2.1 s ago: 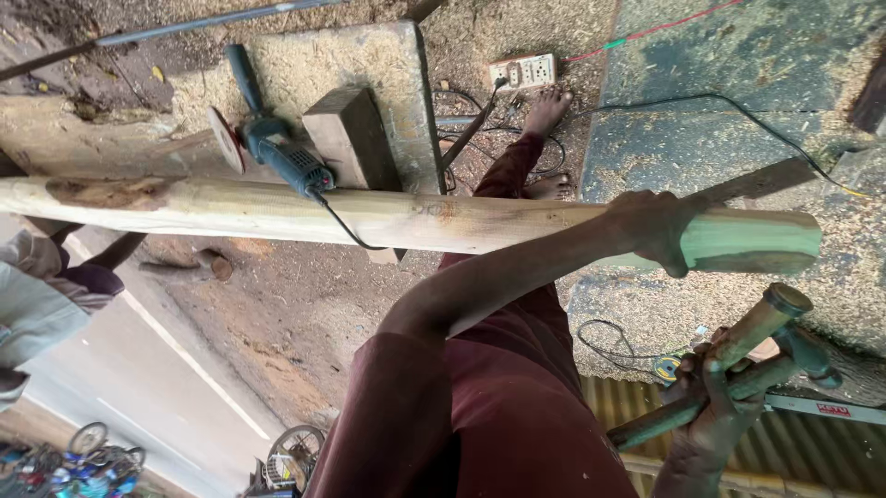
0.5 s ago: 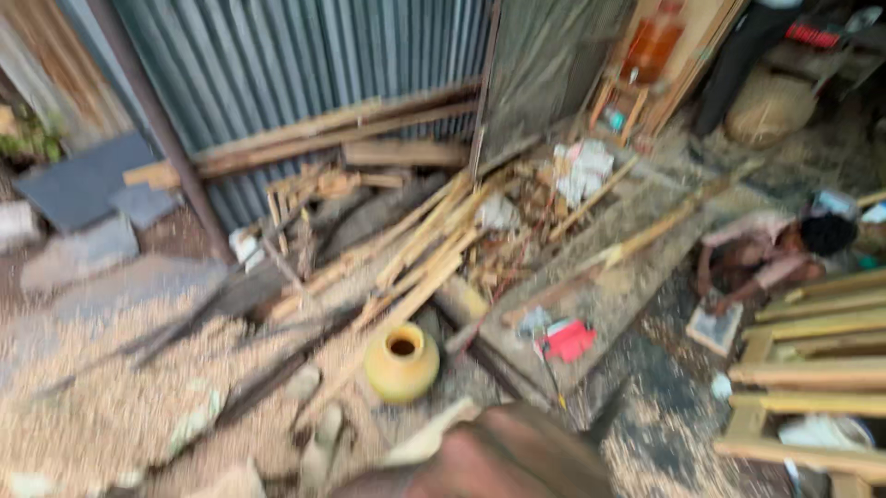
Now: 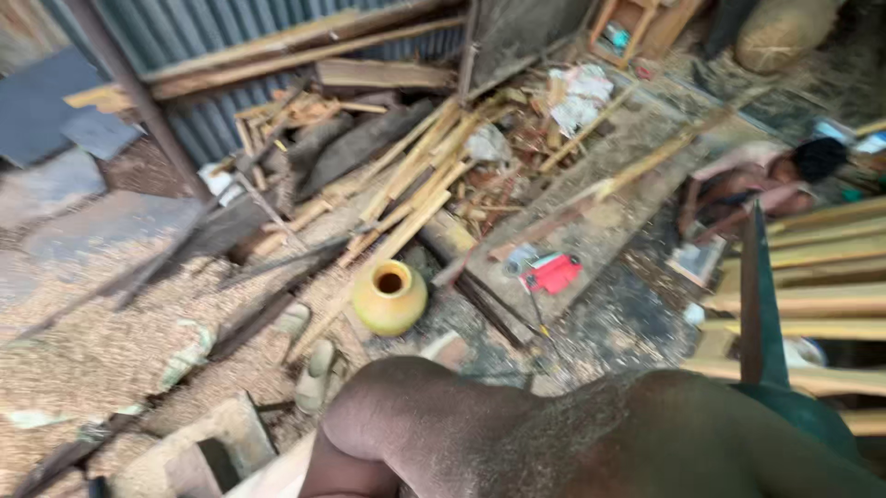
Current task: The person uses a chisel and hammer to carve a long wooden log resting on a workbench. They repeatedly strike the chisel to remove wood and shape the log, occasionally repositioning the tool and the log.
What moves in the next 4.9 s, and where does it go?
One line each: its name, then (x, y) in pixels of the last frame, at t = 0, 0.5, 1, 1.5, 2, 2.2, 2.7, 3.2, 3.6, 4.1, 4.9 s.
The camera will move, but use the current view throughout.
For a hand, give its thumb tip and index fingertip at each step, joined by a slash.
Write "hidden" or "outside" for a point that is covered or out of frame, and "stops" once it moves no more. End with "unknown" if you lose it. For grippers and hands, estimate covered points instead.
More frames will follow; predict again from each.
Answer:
wooden-handled chisel: (768, 387) (757, 378) (357, 383) (471, 434) (436, 428) (426, 426) (415, 408) (426, 398) (410, 403) (397, 403) (396, 392)
ball-peen hammer: hidden hidden outside outside outside outside outside outside outside outside (418, 497)
left hand: (738, 480)/(714, 463) (766, 489)/(725, 470) (385, 368)/(380, 383) (480, 460)/(493, 449) (421, 457)/(434, 453) (405, 455)/(416, 452) (391, 427)/(417, 431) (408, 412)/(427, 422) (389, 417)/(398, 421) (375, 424)/(394, 427) (384, 409)/(386, 411)
right hand: (542, 482)/(550, 470) (553, 492)/(561, 484) outside outside outside outside outside outside outside outside outside/(377, 486)

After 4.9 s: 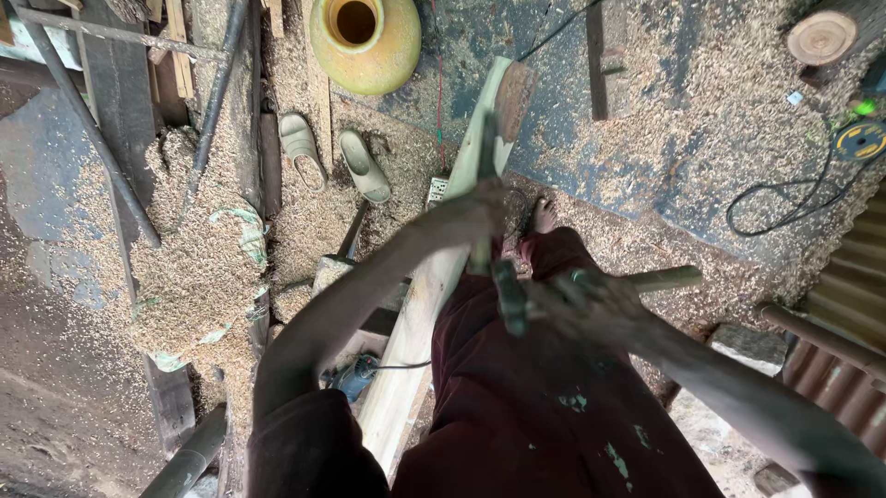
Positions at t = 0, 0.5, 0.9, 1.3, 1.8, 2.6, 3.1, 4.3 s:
wooden-handled chisel: (485, 201) (527, 192) (525, 195) (512, 191) (510, 188) (519, 167) (519, 175) (531, 185)
ball-peen hammer: (574, 290) (587, 300) (602, 291) (575, 290) (568, 278) (604, 270) (586, 283) (610, 295)
left hand: (483, 226)/(486, 228) (519, 240)/(535, 235) (516, 231)/(526, 227) (503, 219)/(505, 230) (499, 228)/(504, 227) (491, 225)/(523, 212) (492, 235)/(535, 215) (500, 235)/(535, 221)
right hand: (556, 326)/(530, 306) (583, 314)/(579, 284) (566, 329)/(573, 300) (538, 328)/(541, 293) (528, 304)/(526, 282) (604, 284)/(595, 256) (560, 295)/(549, 274) (591, 303)/(587, 281)

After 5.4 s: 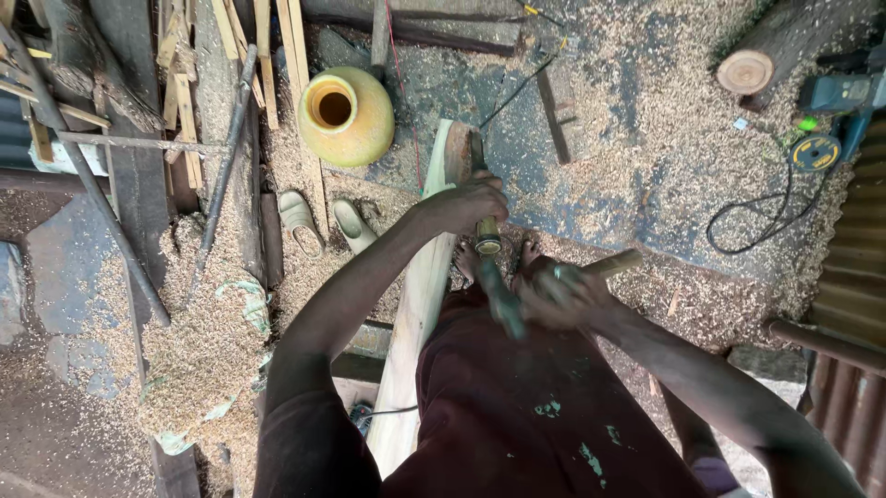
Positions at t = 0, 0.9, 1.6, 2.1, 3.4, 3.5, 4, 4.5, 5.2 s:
wooden-handled chisel: (483, 201) (469, 202) (471, 201) (443, 176) (524, 429) (534, 448) outside outside outside
ball-peen hammer: (547, 284) (559, 290) (532, 308) (554, 275) (573, 252) (558, 267) (511, 377) (397, 480) outside
left hand: (479, 225)/(493, 223) (465, 238)/(476, 233) (467, 228)/(484, 229) (443, 203)/(460, 208) (530, 427)/(519, 404) (543, 451)/(530, 426) outside outside outside
right hand: (516, 301)/(516, 283) (551, 293)/(542, 268) (515, 298)/(508, 277) (535, 288)/(529, 261) (554, 282)/(540, 273) (544, 301)/(529, 294) (496, 426)/(498, 416) outside outside

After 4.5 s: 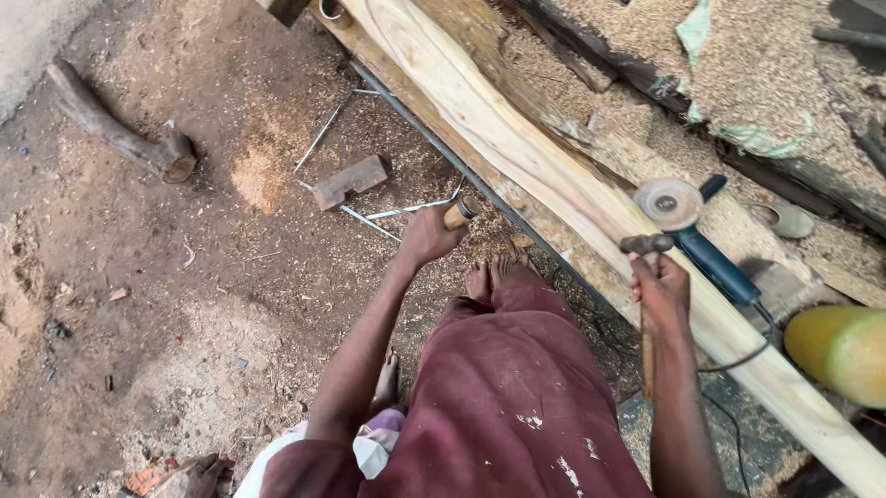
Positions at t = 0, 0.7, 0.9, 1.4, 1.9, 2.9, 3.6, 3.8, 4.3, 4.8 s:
long pale wooden log: (609, 224) (609, 224) (609, 224) (609, 224) (534, 156) (537, 106) (581, 143) stops
wooden-handled chisel: (450, 219) (427, 159) (458, 93) (581, 123) (663, 155) (574, 188) (556, 162) (562, 168) (584, 188) (562, 167)
ball-peen hammer: (648, 290) (538, 96) (534, 103) stops
left hand: (461, 229)/(459, 221) (436, 153)/(443, 145) (471, 110)/(489, 102) (516, 68)/(520, 64) (479, 104)/(459, 112) (492, 64)/(463, 75) (521, 182)/(531, 146) (526, 213)/(532, 171) (565, 192)/(597, 158) (580, 206)/(597, 158)
right hand: (629, 259)/(628, 261) (524, 94)/(523, 69) (535, 73)/(526, 90) (588, 161)/(599, 141) (632, 165)/(644, 175) (579, 220)/(602, 210) (577, 204)/(576, 177) (583, 207)/(578, 178) (596, 204)/(599, 178) (593, 207)/(596, 185)

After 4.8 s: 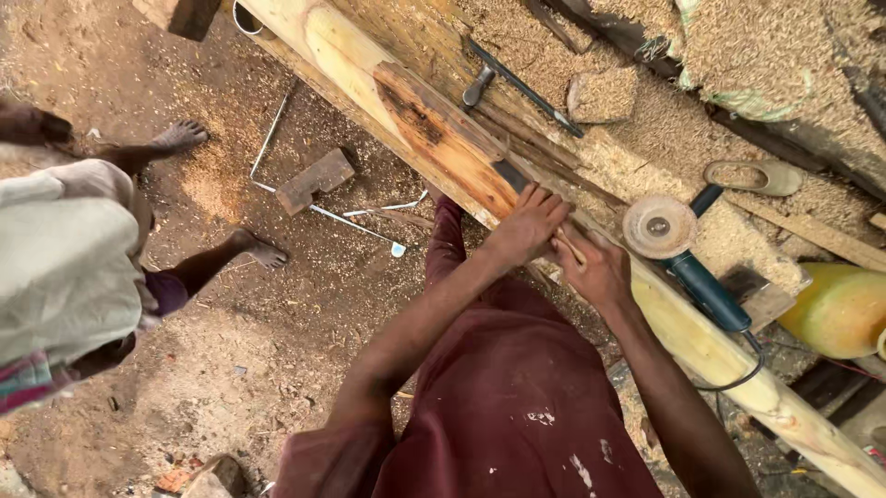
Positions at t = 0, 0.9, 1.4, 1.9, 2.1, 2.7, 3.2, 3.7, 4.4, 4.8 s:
wooden-handled chisel: (543, 214) (600, 264) (591, 252) (591, 271) (567, 240) (571, 239) (601, 263) (590, 264) (584, 250) (561, 228)
left hand: (565, 261)/(581, 209) (615, 302)/(634, 265) (612, 289)/(625, 266) (601, 275)/(616, 260) (598, 275)/(605, 260) (603, 265)/(611, 258) (607, 275)/(631, 265) (600, 274)/(624, 259) (600, 300)/(618, 276) (575, 285)/(592, 255)
right hand: (579, 257)/(580, 232) (620, 288)/(622, 274) (612, 293)/(615, 278) (599, 280)/(600, 264) (591, 281)/(593, 264) (596, 283)/(599, 267) (610, 292)/(615, 274) (605, 286)/(610, 271) (598, 285)/(604, 270) (586, 280)/(590, 262)

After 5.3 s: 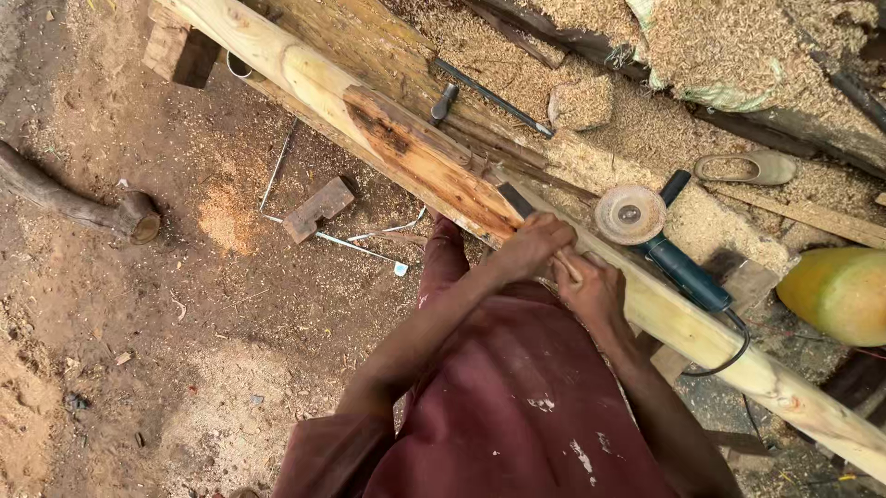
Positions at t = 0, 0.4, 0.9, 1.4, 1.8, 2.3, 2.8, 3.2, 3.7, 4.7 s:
wooden-handled chisel: (545, 235) (551, 239) (543, 242) (534, 227) (535, 230) (561, 235) (560, 221) (570, 224) (585, 230) (564, 216)
left hand: (568, 276)/(579, 247) (567, 287)/(582, 245) (561, 269)/(569, 253) (545, 264)/(554, 243) (539, 233)/(557, 215) (583, 290)/(595, 244) (583, 260)/(587, 213) (595, 270)/(603, 216) (603, 267)/(611, 216) (508, 173)/(504, 170)
right hand: (569, 261)/(572, 244) (566, 269)/(570, 251) (556, 270)/(560, 255) (543, 264)/(544, 248) (549, 250)/(550, 234) (572, 255)/(576, 240) (586, 244)/(589, 231) (596, 247)/(597, 233) (603, 261)/(612, 243) (582, 256)/(576, 233)

